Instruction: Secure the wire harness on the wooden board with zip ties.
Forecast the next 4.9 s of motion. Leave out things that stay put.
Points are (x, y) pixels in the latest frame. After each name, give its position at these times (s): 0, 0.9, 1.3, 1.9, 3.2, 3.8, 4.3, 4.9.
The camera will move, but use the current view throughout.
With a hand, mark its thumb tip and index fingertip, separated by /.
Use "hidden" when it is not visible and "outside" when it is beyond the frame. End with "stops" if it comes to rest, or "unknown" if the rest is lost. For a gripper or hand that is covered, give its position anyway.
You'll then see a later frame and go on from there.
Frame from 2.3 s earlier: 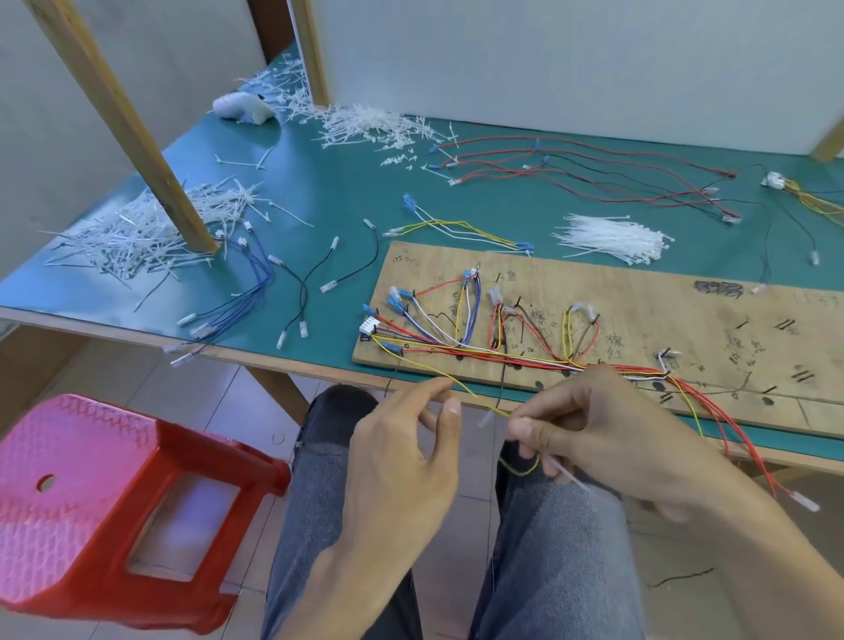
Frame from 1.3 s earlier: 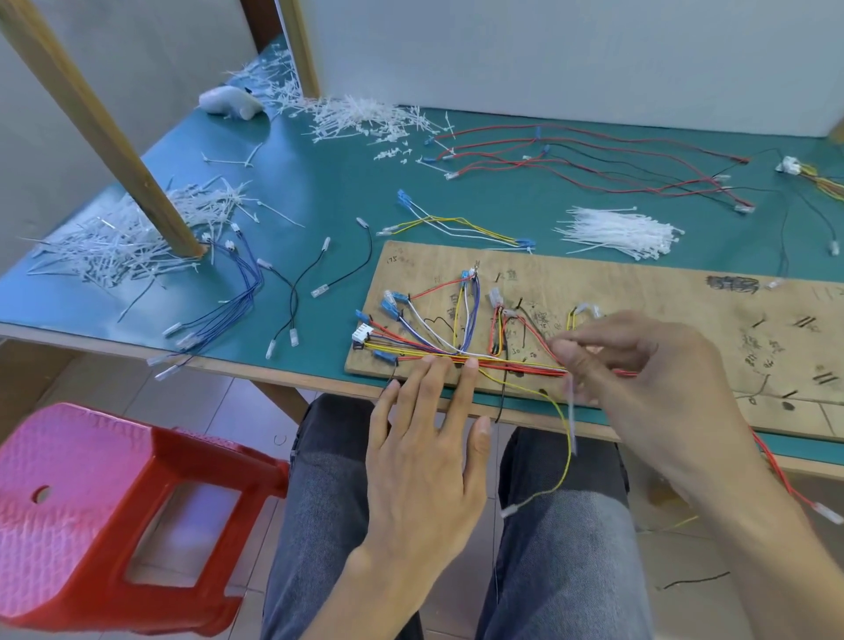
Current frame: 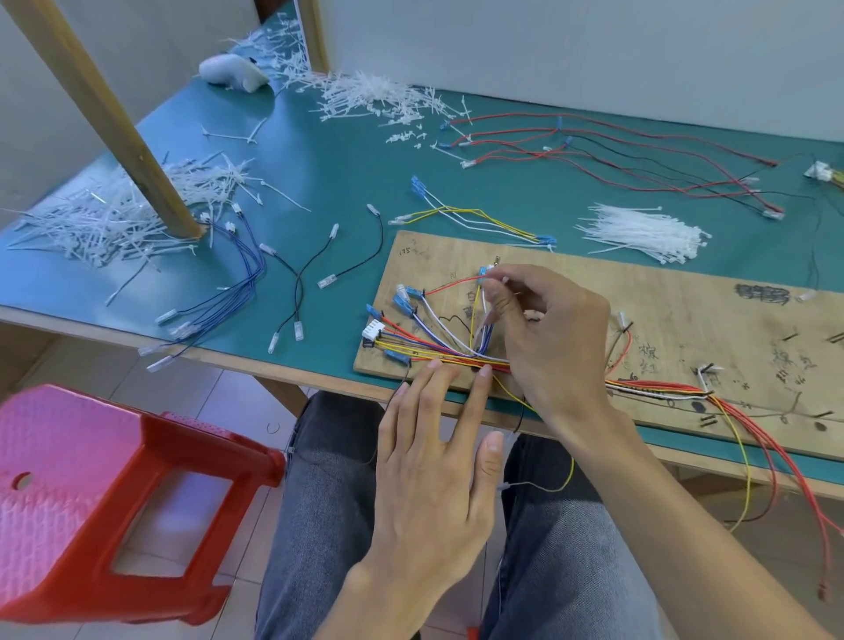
white zip tie: (485, 306) (500, 314) (494, 314) (482, 337) (481, 325) (483, 331) stops
multicolored wire harness: (498, 366) (495, 364) (496, 364) (488, 364) (623, 381) stops
left hand: (486, 430)/(477, 371) (480, 430)/(477, 370) (478, 430)/(476, 370) (481, 429)/(477, 370) (488, 338)/(463, 317) (482, 333)/(438, 317) (479, 331)/(437, 319) (477, 323)/(474, 331)
right hand: (492, 280)/(492, 272) (492, 310)/(487, 305) (480, 316)/(481, 304) (477, 323)/(476, 325) (475, 330)/(475, 326) (476, 336)/(476, 325) (476, 334)/(473, 332) (467, 346)/(471, 336)

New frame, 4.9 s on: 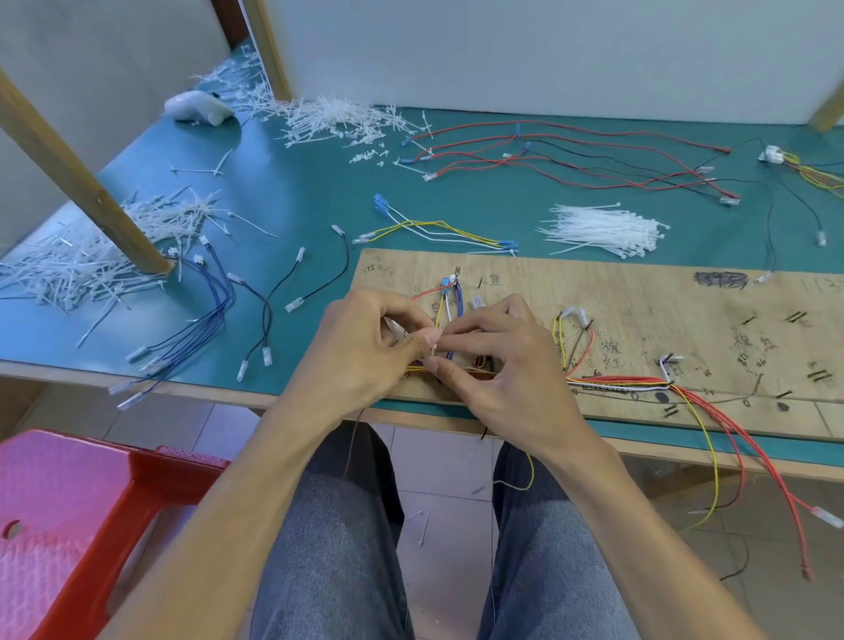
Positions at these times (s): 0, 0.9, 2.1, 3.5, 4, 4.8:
white zip tie: (433, 346) (431, 337) (432, 344) (416, 351) (416, 351) hidden
white zip tie: hidden hidden hidden (601, 226) (599, 211) (508, 251)
multicolored wire harness: (574, 380) (568, 381) (568, 379) (528, 384) stops
left hand: (437, 334)/(434, 343) (428, 303)/(438, 312) (430, 319)/(446, 322) (389, 317)/(402, 325) (402, 310)/(416, 322) (459, 279)/(464, 291)
right hand: (429, 358)/(433, 347) (430, 362)/(434, 362) (430, 364)/(428, 361) (605, 228)/(599, 226) (598, 213)/(601, 206) (548, 261)/(554, 234)

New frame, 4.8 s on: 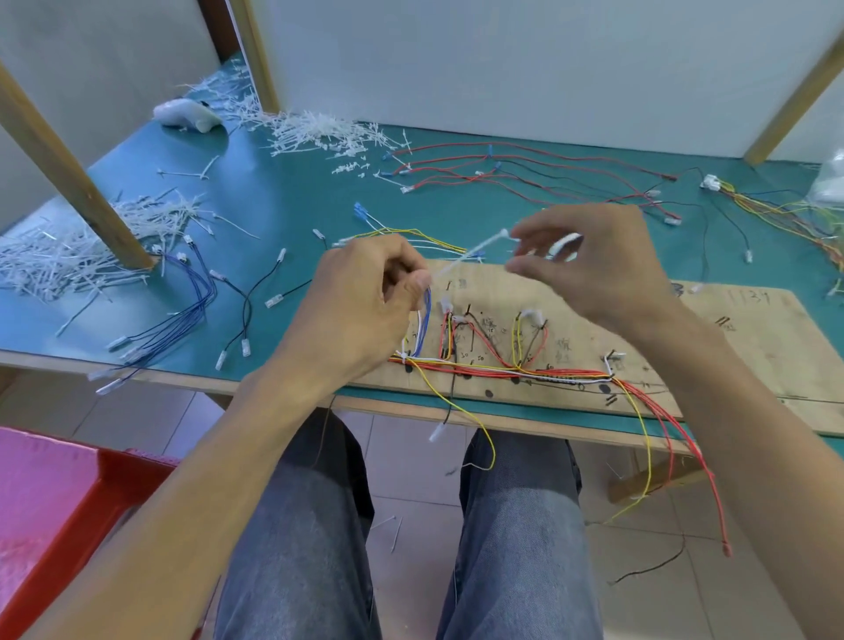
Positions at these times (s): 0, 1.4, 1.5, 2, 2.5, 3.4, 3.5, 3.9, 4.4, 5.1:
white zip tie: (470, 253) (423, 331) (423, 330) (434, 339) (453, 331) (460, 331) stops
left hand: (425, 276)/(429, 286) (430, 331)/(431, 329) (439, 335)/(436, 332) (437, 338)/(430, 346) (447, 338)/(449, 333) (452, 331)/(455, 331) (454, 331)/(459, 331) (456, 331)/(461, 331) (460, 335)/(453, 324) (459, 331)/(461, 334)
right hand: (505, 264)/(510, 240) (535, 299)/(523, 309) (524, 304)/(516, 308) (485, 324)/(481, 319) (457, 334)/(451, 324) (465, 337)/(458, 327) (466, 336)/(456, 328) (463, 336)/(454, 328) (468, 330)/(447, 334) (464, 325)/(487, 296)

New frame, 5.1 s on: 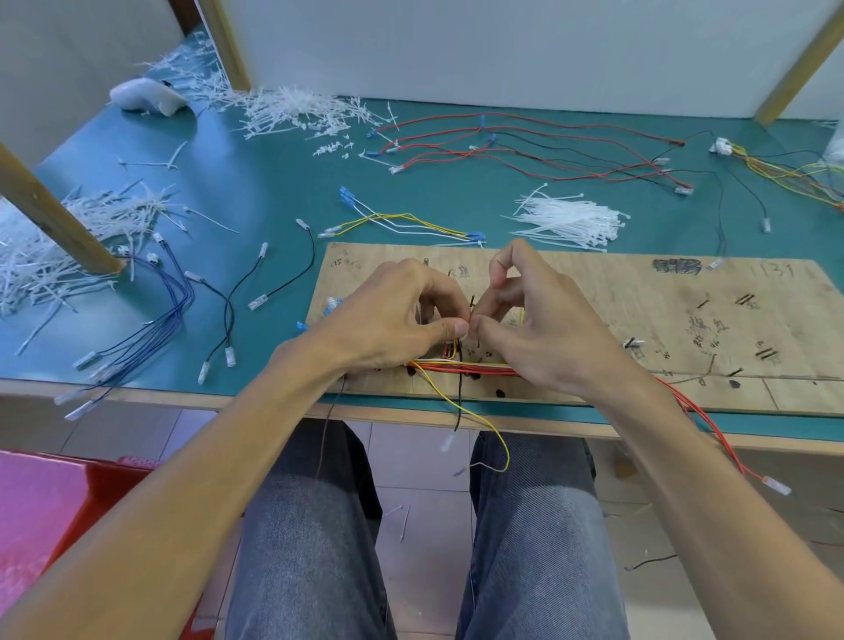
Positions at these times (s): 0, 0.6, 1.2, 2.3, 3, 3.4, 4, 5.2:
white zip tie: (468, 326) (473, 326) (459, 324) (450, 325) (473, 321) stops
white zip tie: hidden hidden hidden hidden hidden hidden (540, 226) (517, 293)
left hand: (463, 326)/(467, 330) (474, 330)/(472, 330) (461, 342)/(460, 336) (443, 333)/(444, 333) (461, 331)/(467, 326) (456, 311)/(458, 310) (452, 274)/(454, 282) (466, 324)/(469, 331)
right hand: (470, 321)/(495, 287) (481, 322)/(510, 293) (466, 309)/(480, 273) (447, 318)/(459, 351) (489, 237)/(494, 237) (541, 235)/(543, 231) (552, 221)/(550, 222) (552, 291)/(534, 274)

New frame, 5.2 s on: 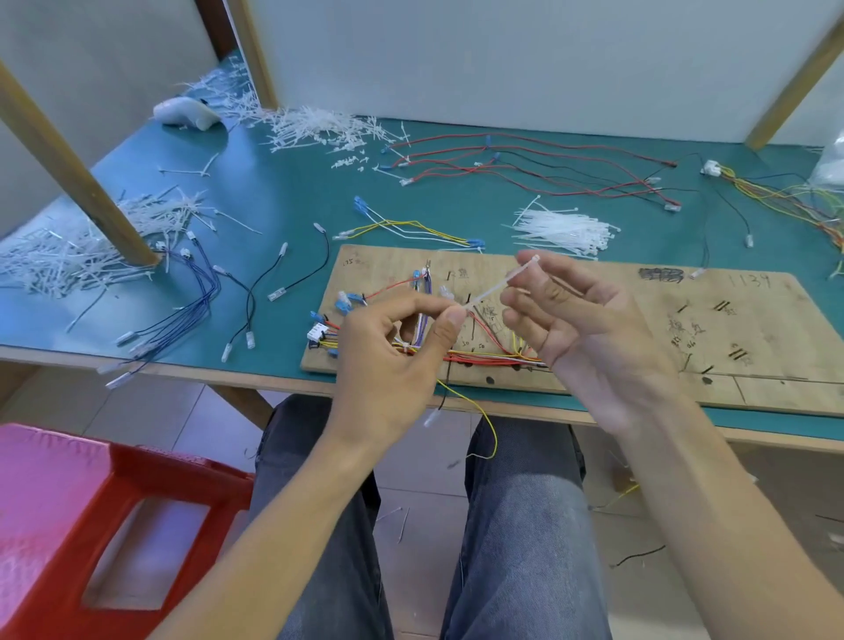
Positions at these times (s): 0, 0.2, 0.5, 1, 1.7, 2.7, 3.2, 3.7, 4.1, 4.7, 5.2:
white zip tie: (501, 284) (522, 304) (527, 299) (475, 330) (468, 359) (478, 343) stops
multicolored wire harness: (494, 359) (494, 359) (494, 359) (487, 360) (480, 360) (488, 360) (517, 359) stops
left hand: (457, 310)/(460, 316) (487, 336)/(491, 338) (479, 400)/(469, 397) (445, 410)/(451, 393) (447, 399)/(446, 395) (476, 365)/(477, 363) (476, 348)/(431, 334) stops
right hand: (530, 282)/(516, 268) (524, 301)/(512, 306) (520, 288)/(519, 292) (472, 310)/(471, 312) (472, 330)/(472, 335) (472, 337)/(467, 329) (478, 341)/(473, 336) stops

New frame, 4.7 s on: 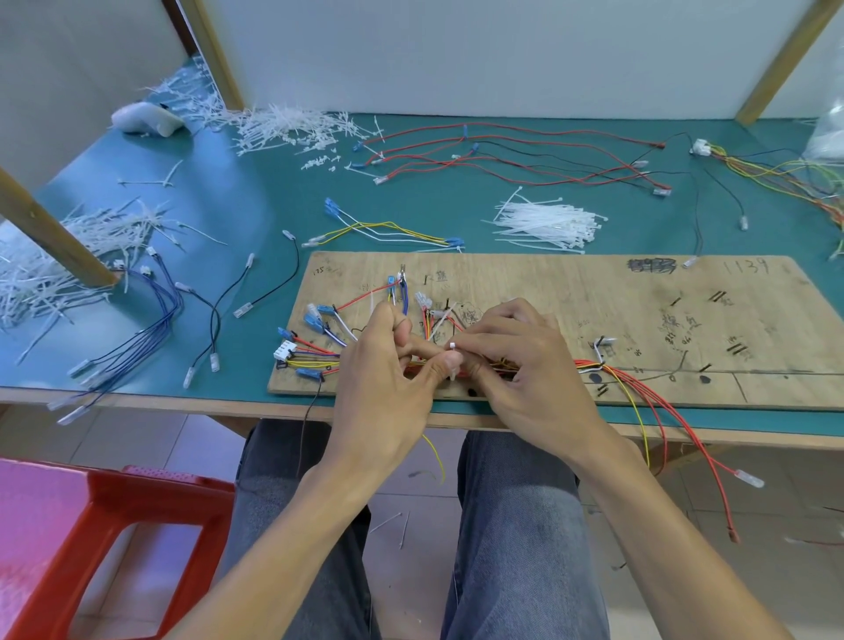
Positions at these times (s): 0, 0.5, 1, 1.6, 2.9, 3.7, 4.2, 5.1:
white zip tie: (452, 356) (454, 356) (454, 358) (443, 341) (457, 340) (459, 345) (454, 352) hidden
white zip tie: hidden hidden hidden hidden hidden hidden (577, 242) (537, 323)
multicolored wire harness: (498, 369) (498, 369) (498, 369) (498, 369) (446, 375) (457, 370) (517, 374) (517, 374)
left hand: (452, 354)/(403, 350) (453, 354)/(402, 353) (454, 355)/(402, 354) (459, 348)/(463, 351) (459, 309)/(462, 314) (464, 327)/(463, 325) (456, 322)/(447, 306) (519, 334)/(505, 327)
right hand: (458, 350)/(449, 347) (460, 351)/(449, 349) (457, 351)/(449, 352) (451, 365)/(449, 359) (451, 366)/(451, 363) (444, 371)/(448, 366) (571, 240)/(584, 244) (555, 310)/(557, 283)

